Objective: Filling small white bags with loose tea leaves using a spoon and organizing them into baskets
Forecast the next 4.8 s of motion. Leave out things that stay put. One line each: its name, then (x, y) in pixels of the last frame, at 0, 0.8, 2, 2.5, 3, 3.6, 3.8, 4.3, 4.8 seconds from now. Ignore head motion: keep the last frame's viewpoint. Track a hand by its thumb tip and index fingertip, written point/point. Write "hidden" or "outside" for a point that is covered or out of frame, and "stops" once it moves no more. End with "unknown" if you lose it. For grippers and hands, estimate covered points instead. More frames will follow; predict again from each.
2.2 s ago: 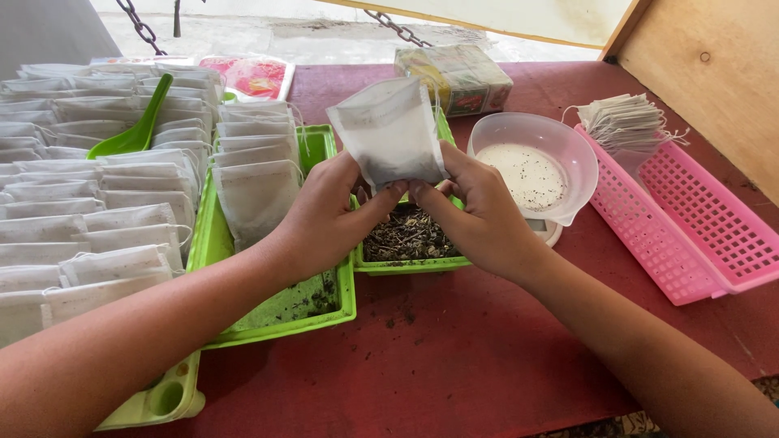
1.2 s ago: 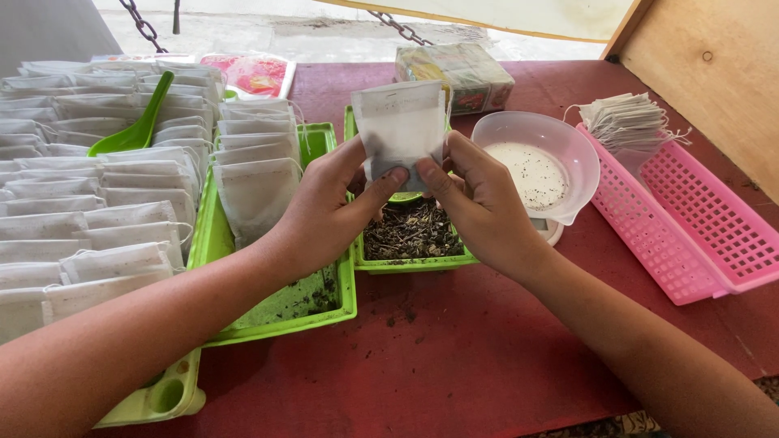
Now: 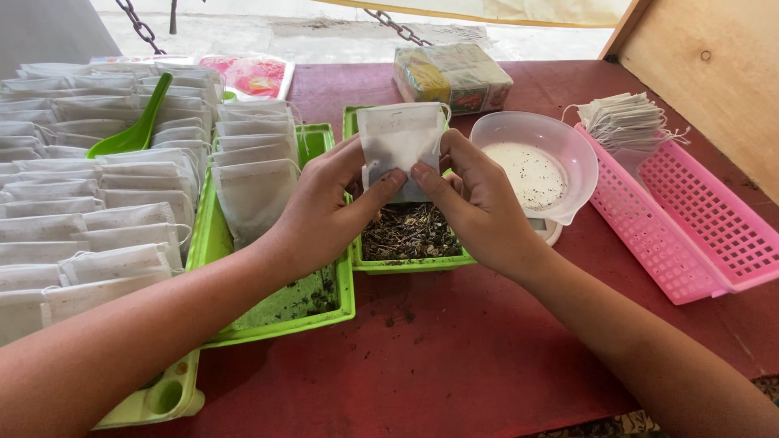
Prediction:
white drawstring tea bag: (400, 148) (409, 156) (405, 129) (405, 132) (417, 128) (396, 142) (384, 166) (285, 179) (235, 193)
left hand: (395, 170)/(405, 147) (408, 180)/(414, 155) (391, 175)/(386, 137) (390, 179)/(395, 147) (399, 179)/(393, 157) (383, 157)/(355, 140) (362, 175)/(360, 146) (254, 185)/(259, 174) (200, 191)/(213, 183)
right hand: (414, 166)/(414, 176) (411, 175)/(404, 164) (424, 165)/(426, 168) (409, 173)/(406, 170) (414, 168)/(415, 171) (411, 174)/(398, 165) (401, 190)/(394, 181) (312, 190)/(322, 196) (275, 217)/(240, 158)

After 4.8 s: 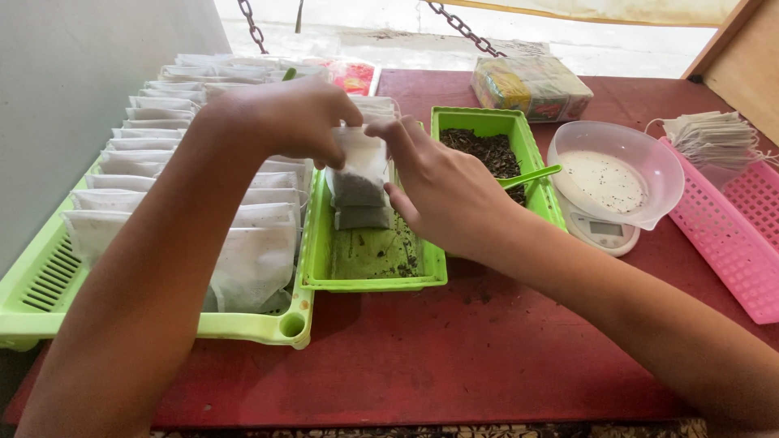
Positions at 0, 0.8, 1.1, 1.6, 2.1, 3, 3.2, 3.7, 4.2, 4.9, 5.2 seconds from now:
white drawstring tea bag: (360, 165) (370, 193) (370, 195) (370, 195) (366, 196) (361, 195) (363, 199) (378, 190) stops
left hand: (330, 163)/(338, 158) (343, 190)/(332, 174) (351, 205)/(357, 191) (346, 196)/(350, 186) (350, 188)/(361, 173) (368, 186)/(361, 170) (391, 177)/(368, 168) (446, 144)/(447, 128) (571, 232)/(579, 205) (741, 164)/(747, 149) (720, 138)/(725, 137)
right hand: (388, 190)/(376, 136) (369, 266)/(396, 266) (375, 247)/(408, 253) (374, 267)/(381, 267) (381, 246)/(404, 259) (373, 244)/(385, 240) (409, 197)/(388, 185) (602, 119)/(590, 90) (769, 165)/(756, 147) (739, 170)/(753, 167) (763, 161)/(745, 161)

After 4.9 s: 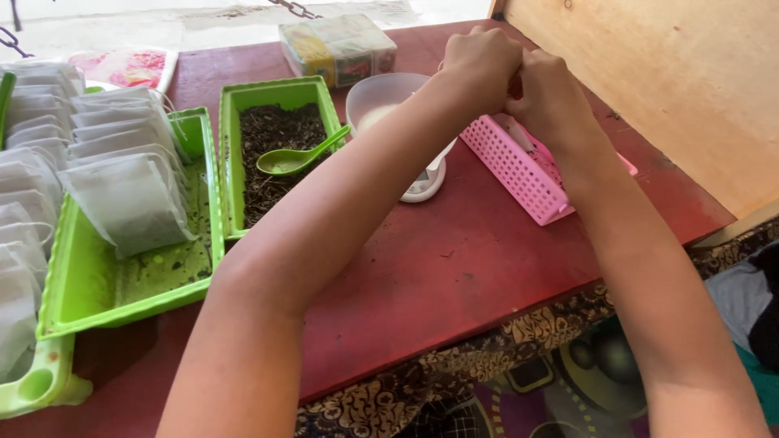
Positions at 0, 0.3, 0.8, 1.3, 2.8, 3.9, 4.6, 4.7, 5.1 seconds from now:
white drawstring tea bag: hidden hidden (499, 81) (433, 51) (263, 146) (273, 149) (280, 146) (281, 145) (275, 159)
left hand: (507, 93)/(511, 78) (494, 73)/(497, 71) (478, 68)/(484, 60) (429, 27)/(417, 23) (284, 156)/(252, 172) (307, 190)/(267, 92) (276, 188)/(265, 119) (270, 187)/(270, 100) (297, 189)/(278, 132)
right hand: (507, 99)/(514, 95) (520, 87)/(511, 90) (508, 59)/(511, 54) (540, 30)/(532, 18) (287, 145)/(282, 153) (290, 154)/(281, 150) (295, 149)/(289, 141) (293, 148)/(291, 142) (290, 172)/(277, 154)

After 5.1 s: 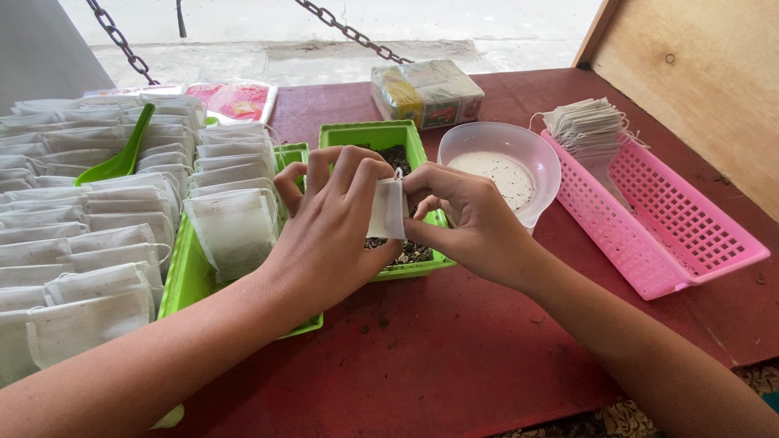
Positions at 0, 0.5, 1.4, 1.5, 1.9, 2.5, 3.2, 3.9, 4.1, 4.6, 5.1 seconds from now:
left hand: (399, 239)/(392, 183) (396, 240)/(400, 187) (401, 244)/(385, 191) (400, 242)/(380, 194) (397, 241)/(374, 186) (401, 238)/(382, 195) (399, 244)/(399, 178) (397, 241)/(386, 180) (394, 247)/(386, 178) (395, 242)/(383, 185) (399, 247)/(394, 185)
right hand: (398, 223)/(389, 205) (392, 223)/(389, 213) (403, 212)/(397, 212) (402, 212)/(397, 213) (405, 213)/(400, 214) (409, 212)/(396, 212) (407, 213)/(396, 212) (407, 210)/(400, 209) (401, 207)/(401, 206) (404, 215)/(399, 190) (399, 226)/(392, 202)

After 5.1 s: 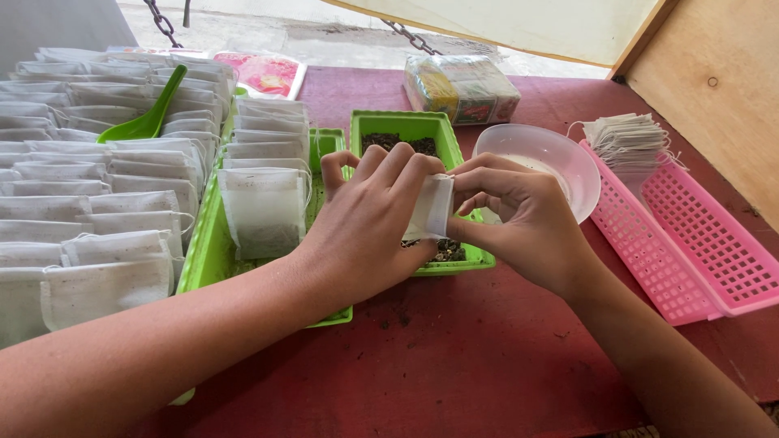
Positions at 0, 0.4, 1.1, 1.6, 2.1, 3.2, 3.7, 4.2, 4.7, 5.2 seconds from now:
white drawstring tea bag: (428, 208) (430, 207) (410, 191) (402, 176) (388, 174) (371, 160) (368, 158) (366, 156) (366, 154) (374, 151)
green plastic spoon: hidden hidden (443, 195) (439, 178) (427, 154) (406, 138) (403, 154) (407, 135) (403, 147) (416, 158)
left hand: (434, 244)/(439, 178) (430, 242)/(430, 183) (434, 213)/(406, 176) (428, 191)/(401, 167) (410, 164)/(392, 168) (385, 151)/(376, 153) (383, 149)/(374, 153) (384, 148)/(375, 151) (382, 150)/(374, 145) (391, 160)/(377, 141)
right hand: (438, 222)/(435, 196) (467, 182)/(468, 172) (463, 207)/(452, 198) (477, 189)/(459, 166) (461, 177)/(459, 165) (412, 146)/(419, 152) (417, 176)/(407, 162) (425, 153)/(440, 165) (421, 166)/(417, 155) (452, 156)/(433, 152)

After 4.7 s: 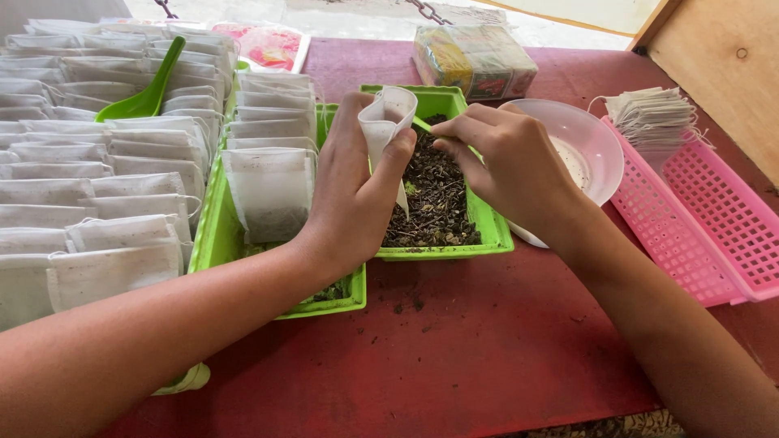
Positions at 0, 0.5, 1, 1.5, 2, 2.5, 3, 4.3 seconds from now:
white drawstring tea bag: (385, 134) (393, 130) (401, 140) (403, 141) (405, 144) (408, 147) (411, 152) (416, 178)
green plastic spoon: (420, 125) (433, 137) (437, 157) (436, 180) (441, 186) (446, 185) (456, 174) (479, 149)
left hand: (402, 129)/(392, 124) (411, 140)/(396, 119) (414, 154)/(405, 122) (410, 164)/(410, 117) (408, 162)/(416, 109) (409, 165)/(422, 108) (417, 172)/(428, 120) (437, 198)/(419, 157)
right hand: (438, 145)/(434, 134) (472, 134)/(452, 131) (489, 143)/(455, 145) (468, 149)/(458, 157) (467, 150)/(460, 166) (470, 147)/(465, 165) (485, 131)/(479, 150) (524, 93)/(512, 115)

